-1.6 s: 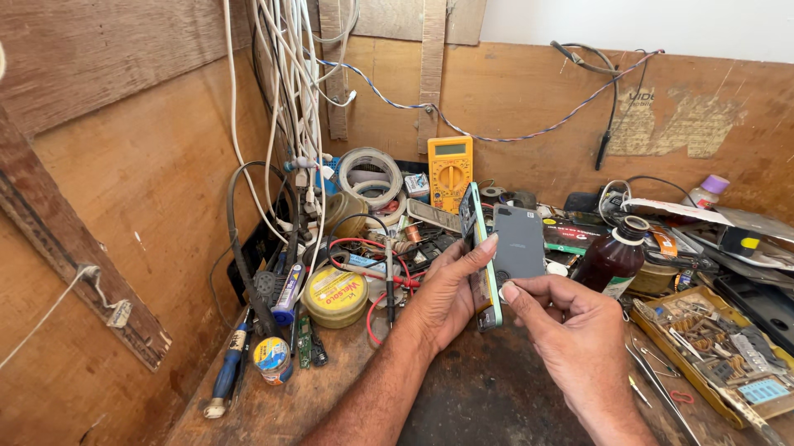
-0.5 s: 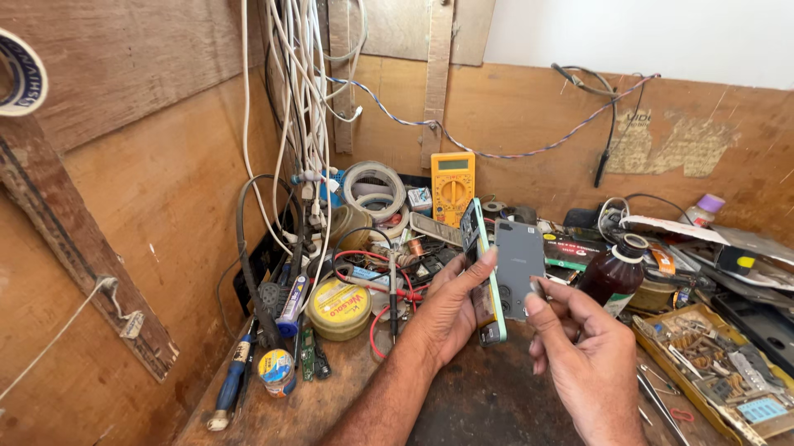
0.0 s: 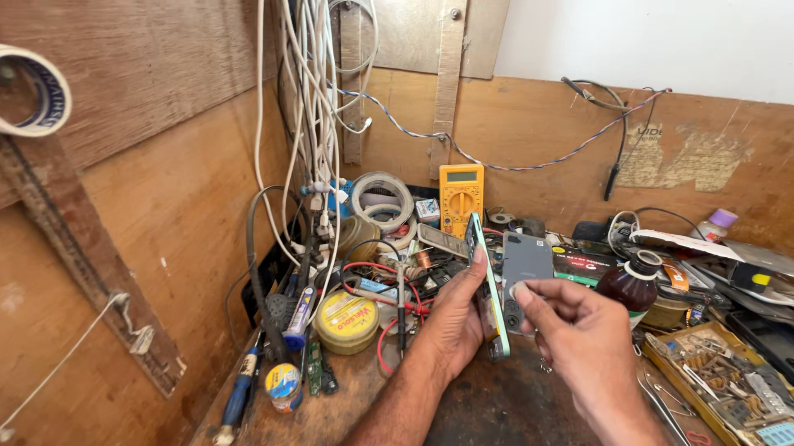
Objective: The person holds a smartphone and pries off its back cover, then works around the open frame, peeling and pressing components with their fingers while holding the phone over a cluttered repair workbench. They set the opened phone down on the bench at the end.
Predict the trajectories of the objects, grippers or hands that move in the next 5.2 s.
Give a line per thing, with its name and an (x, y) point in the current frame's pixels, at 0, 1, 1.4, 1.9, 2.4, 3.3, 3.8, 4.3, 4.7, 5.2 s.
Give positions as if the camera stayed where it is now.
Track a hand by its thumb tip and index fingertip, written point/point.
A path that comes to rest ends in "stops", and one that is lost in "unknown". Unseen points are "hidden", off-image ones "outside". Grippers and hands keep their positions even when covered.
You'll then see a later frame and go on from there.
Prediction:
mint green smartphone: (489, 285) (490, 286) (488, 285) (487, 283) (486, 282) (474, 288) (485, 301) stops
flat metal pry tool with blue band: (515, 290) (503, 274) (503, 290) (507, 315) (510, 324) (508, 288) (476, 247) hidden hidden hidden
left hand: (475, 254)/(500, 265) (477, 253)/(501, 265) (476, 253)/(495, 265) (474, 252)/(490, 266) (475, 248)/(496, 263) (440, 236)/(463, 239) (444, 230)/(464, 233) stops
right hand: (521, 297)/(517, 290) (507, 276)/(517, 270) (506, 291)/(512, 288) (508, 316)/(519, 316) (513, 326)/(517, 325) (511, 288)/(505, 296) (482, 248)/(481, 251) (471, 245)/(478, 236) stops

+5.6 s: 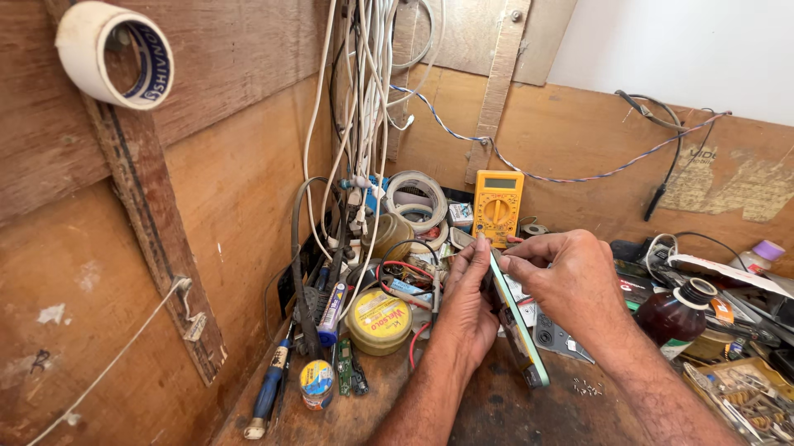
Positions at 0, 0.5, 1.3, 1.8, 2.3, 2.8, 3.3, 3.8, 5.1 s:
flat metal pry tool with blue band: hidden hidden (531, 255) (508, 251) (506, 250) (507, 255) (529, 267) (551, 279) (550, 356)
left hand: (476, 243)/(487, 244) (474, 242)/(484, 245) (478, 241)/(492, 247) (478, 242)/(493, 248) (482, 243)/(495, 249) (480, 243)/(492, 247) (480, 242)/(490, 247) (489, 244)/(499, 250) (493, 244)/(499, 248)
right hand: (507, 261)/(511, 256) (505, 288)/(512, 285) (534, 261)/(517, 263) (512, 256)/(512, 248) (510, 257)/(514, 248) (511, 258)/(515, 256) (498, 267)/(501, 271) (554, 286)/(544, 287) (561, 371)/(559, 358)

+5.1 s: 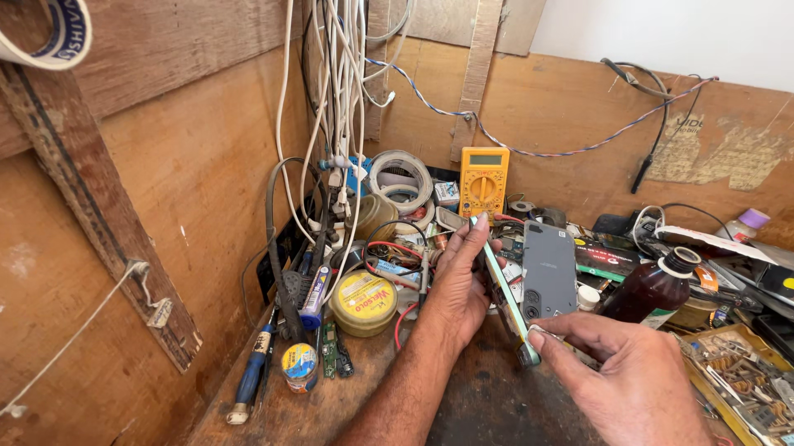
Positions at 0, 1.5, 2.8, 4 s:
mint green smartphone: (504, 291) (500, 254) (482, 264) (483, 265)
flat metal pry tool with blue band: (537, 331) (553, 307) (522, 324) (508, 335)
left hand: (478, 222)/(485, 227) (520, 256)/(504, 224) (459, 217)/(498, 241) (467, 218)/(505, 242)
right hand: (548, 345)/(546, 332) (563, 304)/(549, 301) (518, 327)/(521, 318) (504, 338)/(511, 327)

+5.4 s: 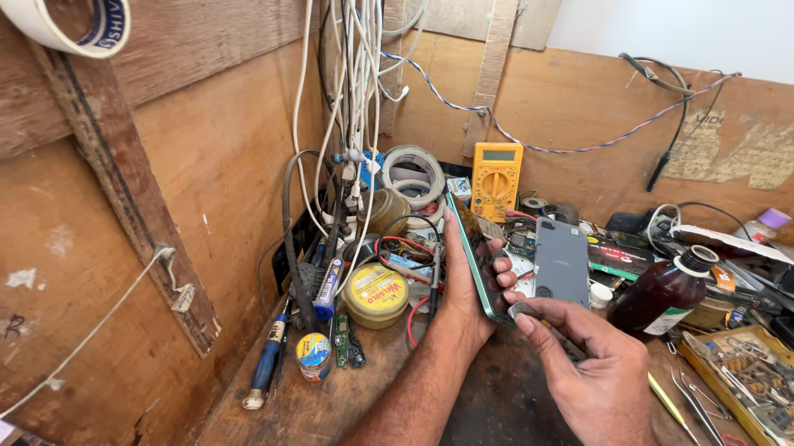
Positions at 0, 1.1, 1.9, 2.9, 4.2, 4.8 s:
mint green smartphone: (476, 258) (485, 262) (488, 255) (491, 264) (486, 250) (495, 253)
flat metal pry tool with blue band: (525, 311) (509, 310) hidden (516, 310) (557, 314) (587, 339)
left hand: (440, 213)/(495, 247) (466, 209)/(503, 251) (475, 216)/(508, 258) (469, 212)/(509, 255) (473, 212)/(490, 243) (488, 215)/(504, 231)
right hand: (526, 325)/(522, 304) (520, 317)/(518, 298) (511, 322)/(512, 304) (524, 315)/(527, 299) (533, 311)/(541, 285) (603, 332)/(603, 329)

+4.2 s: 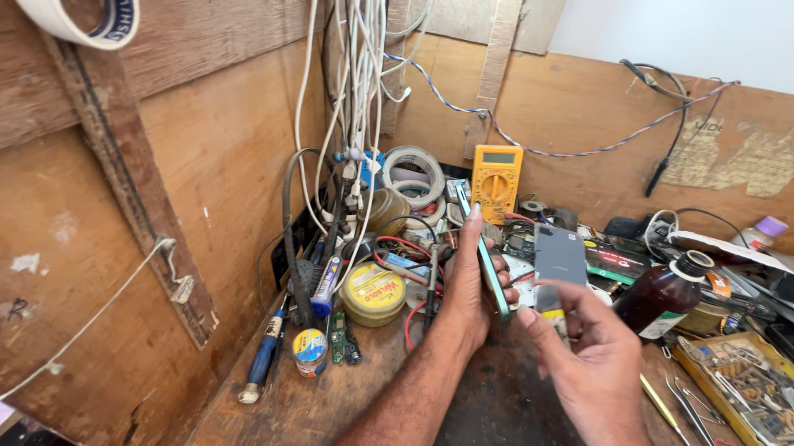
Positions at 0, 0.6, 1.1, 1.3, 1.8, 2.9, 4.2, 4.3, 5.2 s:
mint green smartphone: (484, 251) (493, 255) (496, 253) (499, 254) (502, 256) (506, 258) (507, 257) (508, 258) (495, 259)
flat metal pry tool with blue band: (553, 317) (583, 343) (566, 342) (589, 314) (542, 296) (539, 310) (541, 313) (541, 313) (525, 317)
left hand: (472, 214)/(488, 245) (487, 217)/(503, 234) (491, 217)/(505, 233) (496, 223)/(506, 240) (502, 223)/(511, 237) (508, 227)/(510, 237) (512, 227)/(512, 237) (511, 226)/(511, 236) (492, 223)/(500, 251)
right hand: (529, 314)/(538, 288) (599, 336)/(599, 334) (564, 356)/(572, 352) (583, 324)/(570, 310) (540, 305)/(533, 302) (533, 316)/(536, 301) (535, 320)/(537, 306) (537, 320)/(539, 306) (524, 326)/(520, 312)

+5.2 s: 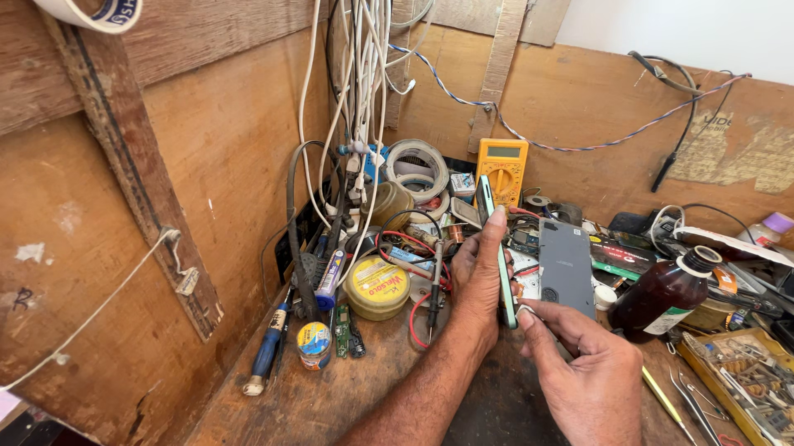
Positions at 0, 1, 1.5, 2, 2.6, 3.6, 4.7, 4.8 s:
mint green smartphone: (499, 253) (510, 264) (495, 274) (506, 276) (510, 277) (511, 278) stops
flat metal pry tool with blue band: (528, 311) (546, 279) (505, 241) (496, 226) (498, 220) stops
left hand: (496, 217)/(504, 245) (488, 206)/(511, 217) (453, 197)/(482, 217) (461, 200)/(495, 205) (468, 201)/(495, 208) (469, 200)/(497, 206) (474, 212)/(499, 227) (475, 210)/(500, 228)
right hand: (527, 320)/(524, 306) (547, 285)/(545, 284) (509, 245)/(508, 240) (500, 229)/(501, 222) (503, 226)/(505, 215) stops

